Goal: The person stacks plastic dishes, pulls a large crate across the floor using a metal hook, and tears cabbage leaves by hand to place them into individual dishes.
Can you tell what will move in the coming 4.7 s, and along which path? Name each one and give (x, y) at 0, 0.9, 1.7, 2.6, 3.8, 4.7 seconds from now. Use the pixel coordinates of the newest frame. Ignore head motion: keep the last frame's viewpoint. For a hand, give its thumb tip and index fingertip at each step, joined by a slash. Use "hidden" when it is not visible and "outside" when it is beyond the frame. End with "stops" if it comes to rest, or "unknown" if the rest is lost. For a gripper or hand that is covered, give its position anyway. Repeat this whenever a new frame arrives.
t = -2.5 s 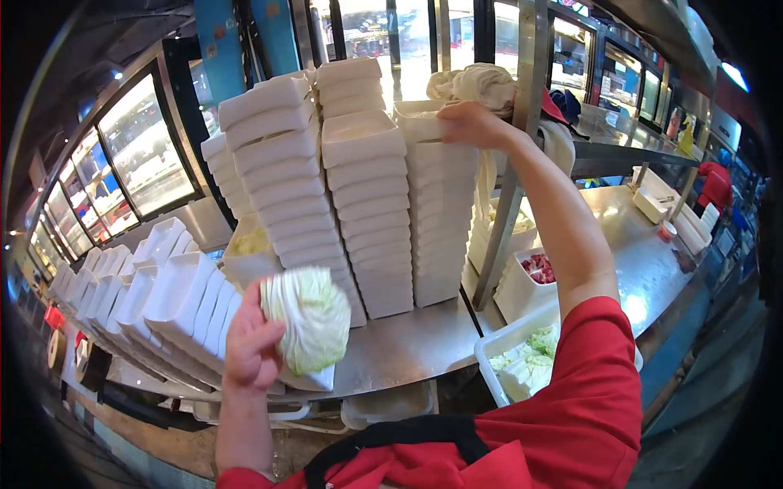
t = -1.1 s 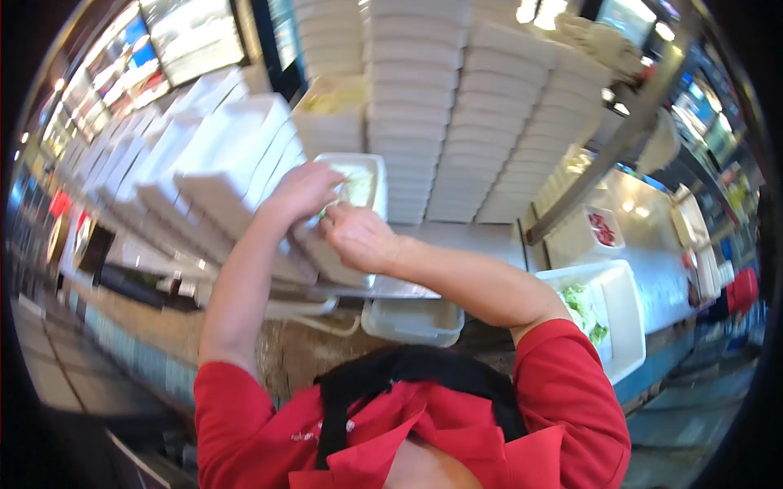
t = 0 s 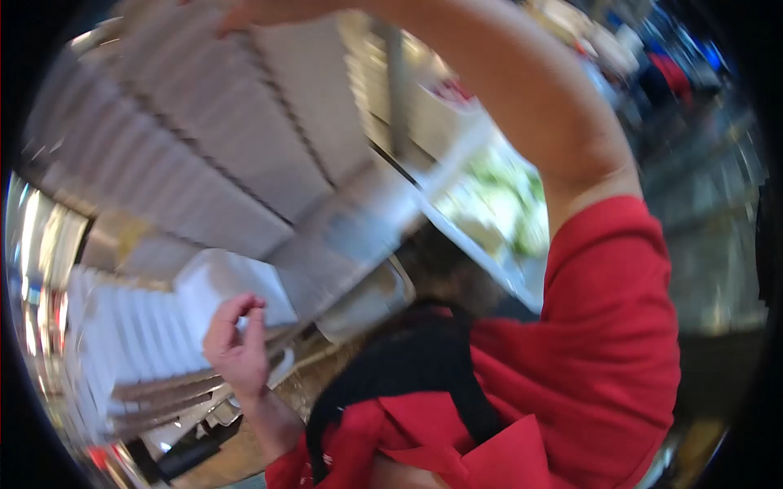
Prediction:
white rectangular plastic dish: (214, 291) (214, 291) (214, 291) (207, 294) outside hidden
pale green cabbage chunk: hidden (535, 225) (415, 235) (208, 297) hidden hidden
left hand: (258, 312)/(251, 297) (516, 231)/(520, 218) (409, 228)/(405, 206) (206, 327)/(201, 310) (233, 345)/(222, 336) (401, 254)/(402, 239)
right hand: (231, 18)/(230, 2) (539, 237)/(547, 220) (441, 256)/(411, 198) (233, 340)/(234, 327) outside (523, 229)/(539, 204)

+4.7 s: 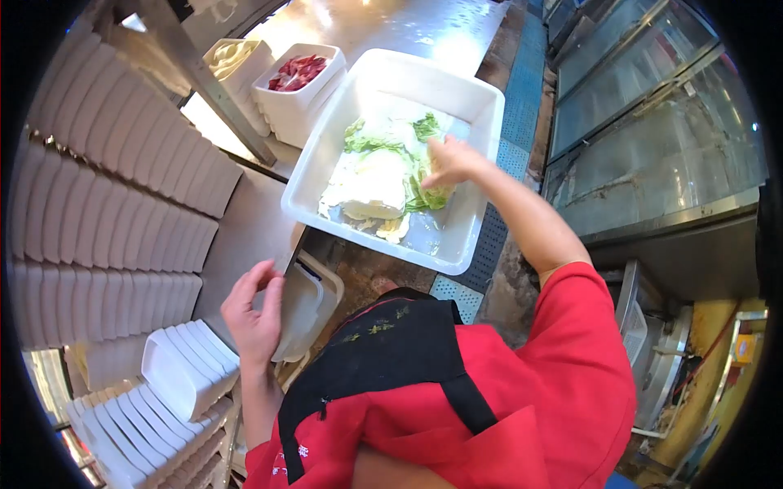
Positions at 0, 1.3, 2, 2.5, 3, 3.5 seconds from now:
white rectangular plastic dish: (170, 375) (170, 375) (170, 375) (170, 375) (150, 396) (140, 469)
pale green cabbage chunk: (428, 175) (399, 169) (236, 275) (170, 376) (151, 412) (142, 487)
pale green cabbage chunk: hidden (432, 176) (418, 190) (365, 154) (179, 320) (181, 381)
left hand: (276, 281)/(270, 264) (418, 189)/(393, 151) (231, 274)/(223, 257) (161, 383)/(138, 376) (196, 420)/(178, 417) outside
right hand: (424, 186)/(436, 151) (422, 159)/(426, 157) (412, 211)/(411, 194) (371, 140)/(361, 141) (169, 316)/(164, 307) (174, 377)/(158, 377)

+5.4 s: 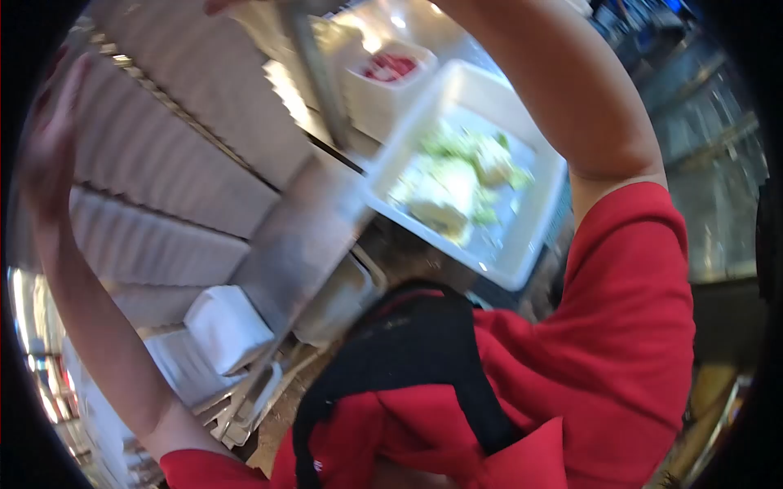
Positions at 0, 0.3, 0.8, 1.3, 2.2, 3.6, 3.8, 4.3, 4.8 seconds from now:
white rectangular plastic dish: (214, 328) (214, 328) (214, 328) (214, 328) (214, 328) (214, 328) (214, 328) (215, 342) (152, 273)
pale green cabbage chunk: (492, 159) (491, 179) (512, 149) (519, 163) (523, 178) (207, 366) (207, 371) (208, 363) (120, 349)
pale green cabbage chunk: hidden hidden hidden (488, 172) (486, 182) (279, 392) (278, 416) (250, 399) (191, 381)
left hand: (99, 79)/(95, 51) (421, 193)/(433, 160) (455, 210)/(463, 163) (502, 182)/(486, 143) (493, 188)/(489, 169) (269, 401)/(262, 380) (275, 428)/(265, 410) (240, 407)/(236, 394) (202, 396)/(176, 368)
right hand: (291, 47)/(282, 30) (477, 185)/(484, 171) (504, 170)/(501, 133) (513, 184)/(506, 147) (506, 190)/(513, 181) (212, 336)/(208, 327) (208, 345)/(203, 337) (222, 333)/(219, 311) (166, 245)/(153, 203)

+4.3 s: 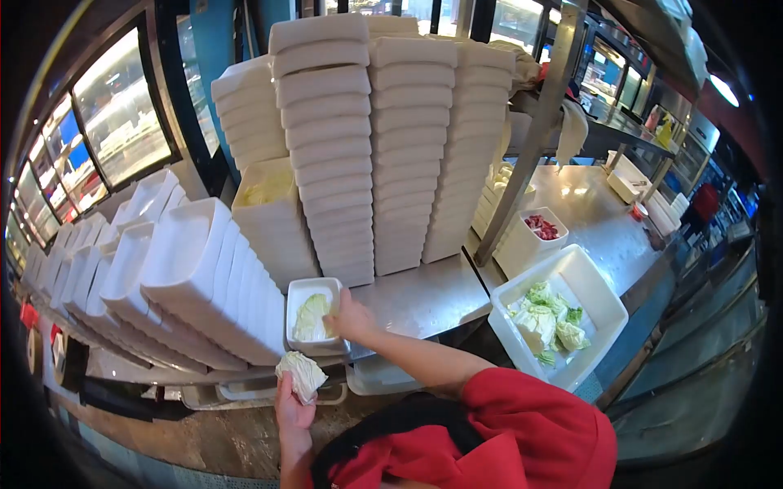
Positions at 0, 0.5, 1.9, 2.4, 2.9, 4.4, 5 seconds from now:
white rectangular plastic dish: (314, 313) (433, 221) hidden hidden hidden hidden hidden
white rectangular plastic dish: hidden (334, 315) (334, 315) (322, 311) (429, 217) hidden hidden
pale green cabbage chunk: (312, 318) (441, 228) hidden hidden hidden hidden hidden
pale green cabbage chunk: (301, 374) (314, 312) (338, 222) (324, 309) (436, 214) hidden hidden
left hand: (284, 373)/(291, 362) (317, 327)/(306, 293) (349, 243)/(332, 211) (316, 318)/(302, 288) (298, 233)/(283, 196) (303, 232)/(290, 214) (538, 322)/(548, 312)
right hand: (329, 311)/(341, 296) (474, 218)/(468, 195) (388, 240)/(381, 242) (326, 349)/(323, 345) (477, 280)/(472, 264) (540, 148)/(534, 130) (562, 345)/(567, 325)

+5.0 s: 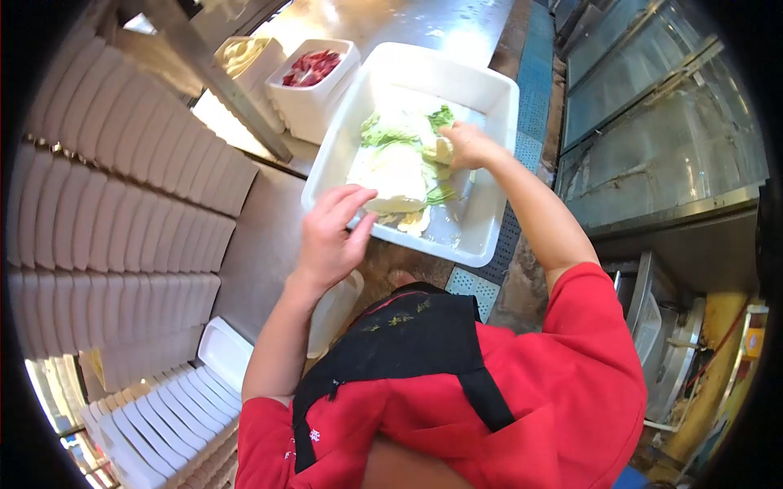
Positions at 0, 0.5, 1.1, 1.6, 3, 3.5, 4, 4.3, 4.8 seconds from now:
white rectangular plastic dish: (228, 352) (228, 352) (228, 352) (228, 352) (270, 230) (278, 204) stops
small pale cabbage piece: (439, 147) (423, 140) (464, 163) (389, 169) (270, 229) (280, 206) stops
pale yellow cabbage leaves: hidden hidden hidden (445, 217) (445, 217) (439, 223) (421, 193) (302, 255) (257, 395)
left hand: (369, 217)/(371, 194) (430, 157)/(420, 134) (454, 197)/(432, 137) (377, 177)/(378, 165) (302, 255)/(293, 241) (262, 288)/(249, 278) (375, 267)/(350, 228) (267, 258)/(261, 225) (224, 396)/(232, 365)
right hand: (450, 174)/(440, 144) (450, 159)/(433, 133) (498, 173)/(481, 150) (396, 179)/(381, 156) (408, 185)/(412, 177) (450, 235)/(444, 209) (433, 195)/(414, 174) (305, 241)/(281, 215) (253, 391)/(234, 379)

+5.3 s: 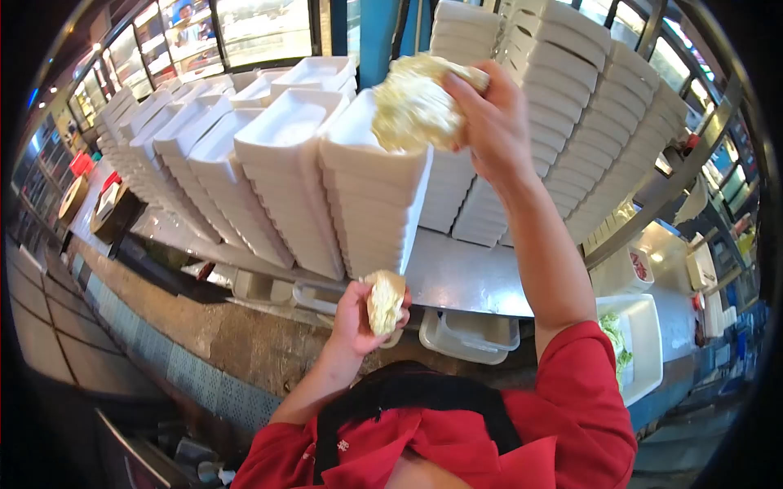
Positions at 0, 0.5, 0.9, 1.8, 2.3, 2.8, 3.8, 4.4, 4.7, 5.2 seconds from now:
white rectangular plastic dish: (371, 132) (371, 132) (387, 125) (570, 275) (571, 273) (567, 269) (568, 261) stops
pale yellow cabbage leaves: (420, 104) (377, 137) (386, 118) (571, 272) (571, 270) (566, 266) (565, 265) (565, 265) hidden hidden
pale yellow cabbage leaves: hidden hidden hidden hidden hidden hidden (470, 272) (493, 185) (368, 147) (381, 135)
small yellow cabbage heart: (384, 301) (354, 307) (375, 312) (479, 313) (538, 287) (539, 288) (453, 286) (432, 284) (410, 290) (404, 301)
left hand: (368, 282)/(399, 280) (341, 289)/(367, 286) (368, 284)/(392, 294) (479, 291)/(491, 299) (544, 279)/(543, 276) (547, 288)/(540, 278) (446, 252)/(469, 258) (421, 261)/(447, 266) (402, 261)/(425, 272) (400, 279)/(418, 285)
right hand: (441, 86)/(451, 90) (366, 103)/(381, 85) (371, 180)/(378, 161) (565, 298)/(563, 295) (566, 300)/(568, 293) (567, 296)/(567, 288) (477, 280)/(482, 258) (503, 164)/(509, 161) (377, 110)/(395, 107) (357, 182)/(363, 165)

